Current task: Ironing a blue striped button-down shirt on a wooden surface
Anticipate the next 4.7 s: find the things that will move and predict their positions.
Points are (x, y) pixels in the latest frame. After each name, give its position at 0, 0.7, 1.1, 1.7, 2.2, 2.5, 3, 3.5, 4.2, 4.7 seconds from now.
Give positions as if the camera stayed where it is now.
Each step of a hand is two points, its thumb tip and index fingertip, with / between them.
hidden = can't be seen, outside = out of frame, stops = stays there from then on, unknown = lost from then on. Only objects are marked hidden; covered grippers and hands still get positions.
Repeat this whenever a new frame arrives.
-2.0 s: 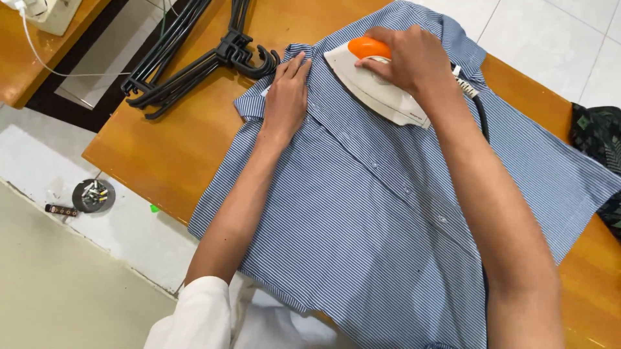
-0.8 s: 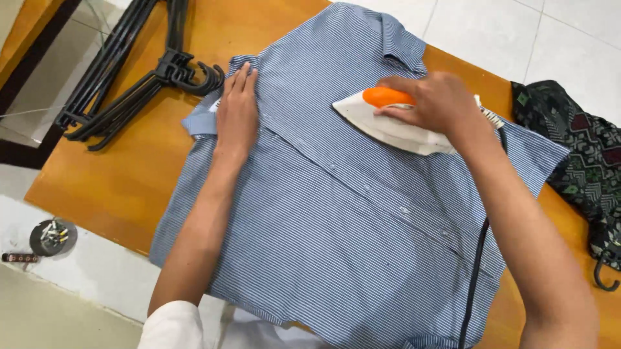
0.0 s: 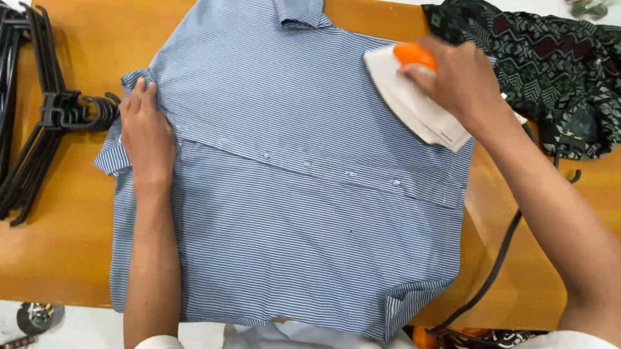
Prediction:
white iron with orange handle: (419, 94) (451, 92) (456, 119) (491, 167) (490, 156) (384, 138) (384, 153) (442, 159) (482, 129) (267, 58)
left hand: (152, 111)/(150, 86) (173, 101)/(152, 86) (172, 100)/(151, 85) (173, 101)/(153, 87) (193, 103)/(175, 82) (243, 133)/(232, 94) (246, 135)/(234, 94) (246, 136)/(236, 94) (246, 135)/(231, 95) (165, 102)/(154, 85)
right hand: (400, 72)/(416, 43) (433, 71)/(449, 41) (442, 106)/(446, 75) (487, 168)/(475, 140) (478, 155)/(486, 118) (365, 134)/(366, 100) (369, 152)/(364, 118) (422, 152)/(429, 121) (461, 110)/(479, 76) (236, 33)/(245, 8)

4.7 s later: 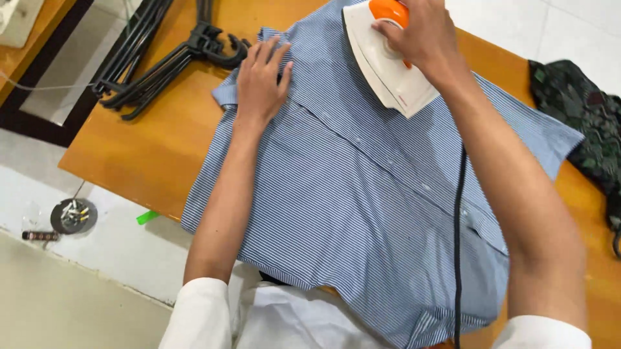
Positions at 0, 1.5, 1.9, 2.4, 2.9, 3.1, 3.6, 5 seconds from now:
white iron with orange handle: (390, 55) (348, 67) (351, 62) (360, 80) (390, 92) (410, 90) (451, 106) (543, 194)
left hand: (291, 62)/(287, 45) (281, 69)/(274, 43) (281, 69)/(274, 43) (277, 70)/(275, 44) (278, 70)/(274, 43) (280, 69)/(276, 42) (279, 66)/(275, 40) (279, 64)/(274, 42)
right hand: (376, 25)/(392, 8) (328, 62)/(324, 34) (331, 60)/(329, 34) (341, 77)/(337, 48) (371, 85)/(372, 58) (395, 87)/(396, 55) (433, 102)/(439, 73) (531, 183)/(532, 160)

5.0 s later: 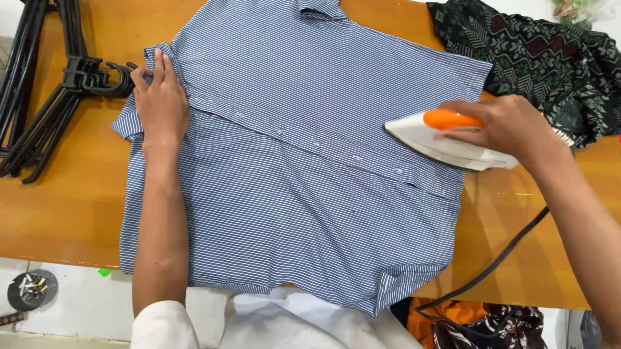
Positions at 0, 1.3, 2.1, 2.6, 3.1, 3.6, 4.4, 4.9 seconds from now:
white iron with orange handle: (452, 139) (619, 227) (605, 239) (609, 225) (606, 219) (541, 213) stops
blue striped button-down shirt: (303, 145) (303, 145) (303, 145) (303, 145) (303, 145) (303, 145) (315, 146) (296, 142)
left hand: (176, 79)/(163, 57) (174, 75)/(166, 54) (176, 75)/(167, 55) (178, 75)/(167, 55) (178, 77)/(171, 60) (184, 75)/(175, 54) (237, 87)/(230, 61) (234, 88)/(229, 63)
right hand: (450, 127)/(445, 105) outside outside outside (607, 235)/outside unknown

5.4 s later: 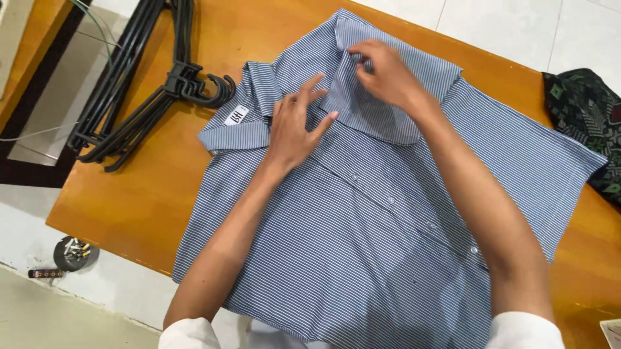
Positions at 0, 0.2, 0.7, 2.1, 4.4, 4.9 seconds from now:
white iron with orange handle: (612, 334) (612, 334) (612, 334) (612, 334) hidden (413, 31)
left hand: (338, 115)/(323, 76) (343, 122)/(342, 98) (336, 125)/(340, 112) (395, 131)/(393, 125) (351, 130)/(345, 116) (344, 135)/(342, 115)
right hand: (361, 65)/(345, 53) (357, 48)/(336, 31) (360, 42)/(371, 5) (455, 98)/(454, 78) unknown

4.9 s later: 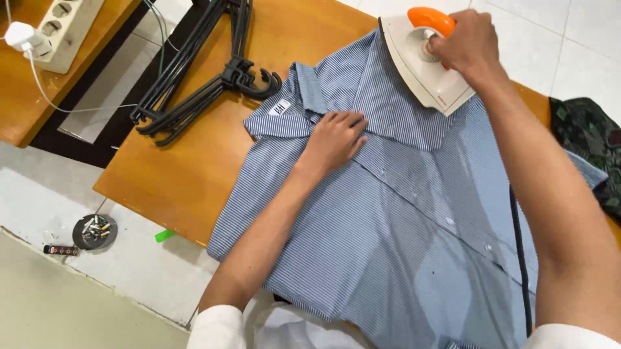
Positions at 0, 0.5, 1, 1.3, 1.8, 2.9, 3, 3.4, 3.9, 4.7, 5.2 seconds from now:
white iron with orange handle: (427, 58) (413, 75) (410, 75) (405, 88) (402, 97) (427, 104) (424, 113) (420, 89) (407, 72) (413, 95) (407, 111)
left hand: (367, 138)/(366, 120) (363, 136)/(364, 120) (362, 136)/(365, 120) (360, 132)/(359, 120) (351, 115)/(347, 109) (339, 116)/(358, 101) (337, 117)/(361, 103) (349, 124)/(362, 116) (345, 126)/(359, 121) (346, 127)/(356, 115) (359, 75)/(369, 62)
right hand: (435, 45)/(446, 46) (423, 59)/(431, 53) (424, 59)/(429, 53) (418, 77)/(421, 64) (413, 85)/(415, 77) (441, 93)/(448, 90) (443, 100)/(447, 96) (436, 73)/(439, 61) (419, 55)/(427, 43) (426, 85)/(431, 78) (424, 99)/(430, 96)

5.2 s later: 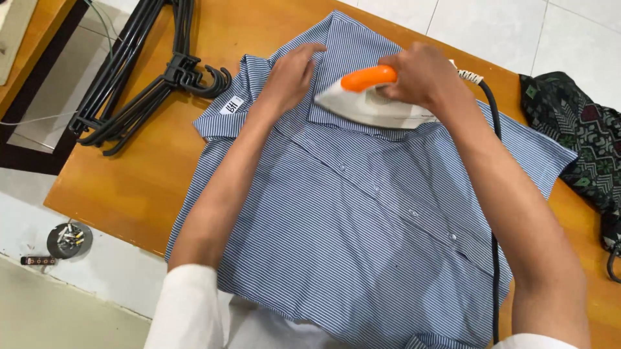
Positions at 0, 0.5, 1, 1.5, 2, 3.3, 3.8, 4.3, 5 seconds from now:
white iron with orange handle: (376, 98) (373, 116) (397, 107) (419, 125) (444, 89) (385, 58) (372, 61) (366, 85) (361, 98)
left hand: (314, 65)/(325, 50) (333, 60)/(346, 44) (334, 58)/(347, 42) (334, 59)/(346, 42) (332, 59)/(345, 43) (323, 119)/(326, 107) (322, 120)/(322, 108) (323, 121)/(312, 116) (307, 52)/(323, 46)
right hand: (386, 86)/(392, 82) (384, 101)/(389, 98) (407, 101)/(415, 97) (431, 114)/(426, 106) (452, 77)/(462, 69) (394, 39)/(401, 31) (380, 50)/(386, 41) (376, 73)/(378, 65) (379, 82)/(381, 80)

